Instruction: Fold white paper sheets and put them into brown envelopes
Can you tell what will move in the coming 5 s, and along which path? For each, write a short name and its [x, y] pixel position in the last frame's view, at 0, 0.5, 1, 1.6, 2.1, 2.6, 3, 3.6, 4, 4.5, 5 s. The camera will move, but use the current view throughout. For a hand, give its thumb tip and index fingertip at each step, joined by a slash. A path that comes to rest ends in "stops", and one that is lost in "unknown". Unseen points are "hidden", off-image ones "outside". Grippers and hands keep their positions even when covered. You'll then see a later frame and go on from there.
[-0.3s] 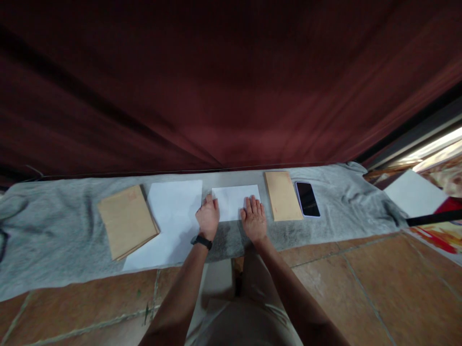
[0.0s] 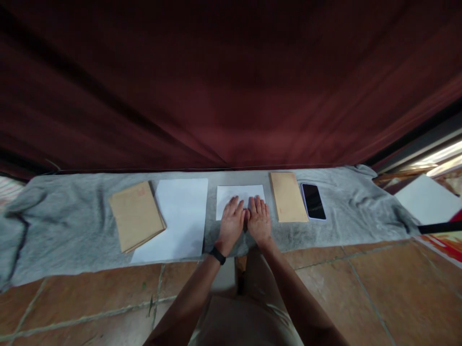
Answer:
folded white paper sheet: [240, 203] [240, 202] [241, 202] [241, 203] [241, 203] [240, 202] [241, 203] [235, 214] [239, 208] stops
left hand: [242, 212]/[242, 201] [239, 215]/[238, 203] [239, 216]/[238, 203] [252, 201]/[248, 190] [235, 202]/[229, 190] [224, 209]/[221, 203] [221, 208]/[221, 208] [218, 208]/[217, 208] [217, 197]/[219, 191] [239, 232]/[239, 219] [236, 233]/[241, 222]
right hand: [248, 211]/[252, 199] [248, 207]/[251, 197] [242, 202]/[244, 192] [254, 205]/[253, 193] [250, 205]/[253, 193] [250, 205]/[253, 193] [250, 205]/[253, 193] [250, 208]/[246, 199] [252, 208]/[252, 212] [256, 207]/[257, 199] [230, 213]/[224, 206]

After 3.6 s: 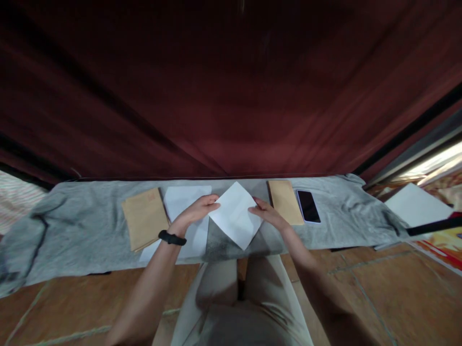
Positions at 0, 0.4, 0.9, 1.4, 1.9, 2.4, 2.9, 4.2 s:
left hand: [222, 207]/[221, 208] [220, 200]/[222, 195] [240, 233]/[240, 222] [238, 235]/[242, 225] [238, 233]/[242, 224] [246, 210]/[243, 200] [234, 206]/[230, 196] [241, 239]/[243, 225]
right hand: [250, 209]/[247, 202] [252, 211]/[252, 215] [256, 211]/[256, 204] [232, 216]/[227, 210] [236, 197]/[233, 190] [245, 221]/[243, 209] [246, 215]/[243, 206] [248, 231]/[245, 219]

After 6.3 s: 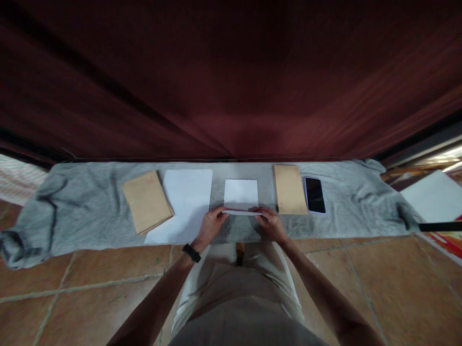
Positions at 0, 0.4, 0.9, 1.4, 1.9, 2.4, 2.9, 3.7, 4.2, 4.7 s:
left hand: [227, 214]/[229, 211] [227, 205]/[225, 210] [227, 194]/[226, 200] stops
right hand: [256, 217]/[251, 214] [256, 205]/[255, 207] [255, 197]/[257, 202] [255, 194]/[258, 198] [255, 191]/[258, 195] [257, 194]/[257, 196] stops

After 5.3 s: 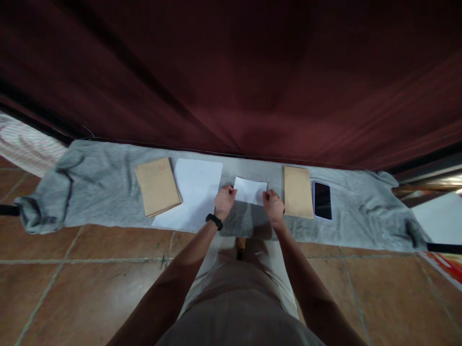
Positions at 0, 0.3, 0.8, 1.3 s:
left hand: [235, 191]/[234, 194] [235, 191]/[234, 193] [237, 193]/[238, 189] [247, 214]/[249, 200]
right hand: [266, 194]/[267, 197] [266, 195]/[269, 194] [247, 201]/[248, 191] [244, 198]/[242, 189]

